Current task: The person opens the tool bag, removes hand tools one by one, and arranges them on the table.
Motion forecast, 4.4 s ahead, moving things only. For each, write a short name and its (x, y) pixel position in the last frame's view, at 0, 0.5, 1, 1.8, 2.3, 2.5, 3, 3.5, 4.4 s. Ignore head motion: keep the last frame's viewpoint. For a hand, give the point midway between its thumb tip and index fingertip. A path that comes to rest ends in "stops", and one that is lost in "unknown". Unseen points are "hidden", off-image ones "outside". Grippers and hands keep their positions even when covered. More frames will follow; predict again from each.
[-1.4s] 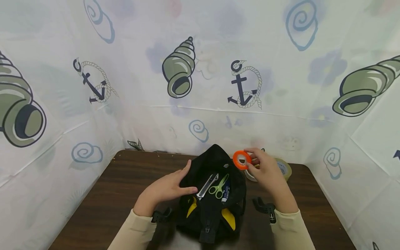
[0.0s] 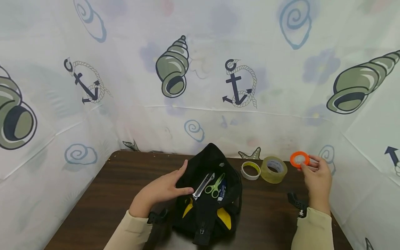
orange tape roll: (300, 160) (299, 169) (293, 177) stops
right hand: (299, 160) (298, 170) (293, 178) (294, 177) (297, 176) (299, 171) (303, 159) (291, 149) (239, 155)

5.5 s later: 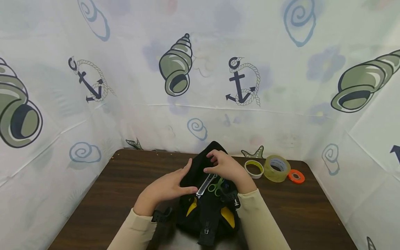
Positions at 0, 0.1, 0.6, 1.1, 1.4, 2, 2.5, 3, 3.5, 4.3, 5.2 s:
silver and black utility knife: (206, 184) (206, 184) (205, 186) (205, 184) (205, 185) (205, 185) (206, 187) (207, 188) (206, 187) (211, 180) (220, 169)
right hand: (200, 163) (199, 166) (199, 175) (200, 177) (200, 180) (202, 183) (205, 184) (202, 188) (201, 188) (206, 181) (216, 173)

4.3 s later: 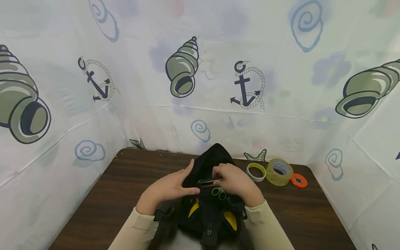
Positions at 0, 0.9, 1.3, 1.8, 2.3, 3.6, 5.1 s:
silver and black utility knife: (214, 181) (223, 170) (243, 163) (265, 167) (270, 188) (263, 202) (262, 198)
right hand: (209, 182) (219, 174) (237, 162) (259, 167) (265, 183) (257, 198) (255, 198)

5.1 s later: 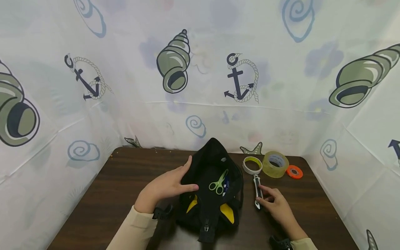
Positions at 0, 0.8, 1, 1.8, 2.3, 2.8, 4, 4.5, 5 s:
green scissors: (219, 183) (219, 183) (219, 183) (219, 183) (219, 183) (219, 183) (216, 184) (206, 179) (205, 179)
right hand: (252, 191) (257, 187) (257, 183) (233, 163) (208, 159) (200, 158) (198, 172) (199, 170) (199, 175)

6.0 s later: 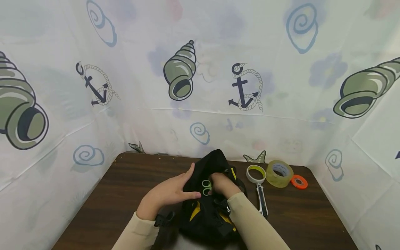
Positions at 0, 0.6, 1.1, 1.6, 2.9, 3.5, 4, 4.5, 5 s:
green scissors: (210, 187) (210, 179) (215, 170) (222, 164) (265, 186) (285, 203) stops
right hand: (205, 189) (203, 174) (206, 163) (216, 159) (260, 178) (279, 191) (279, 195) (277, 198) (277, 197)

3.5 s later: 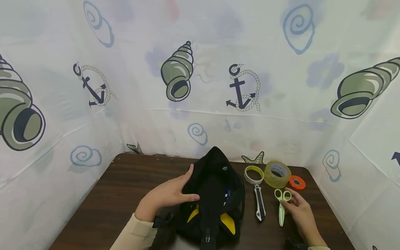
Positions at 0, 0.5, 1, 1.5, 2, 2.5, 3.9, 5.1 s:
right hand: (276, 192) (277, 196) (275, 198) (275, 198) (276, 197) (275, 190) (215, 182) (206, 186)

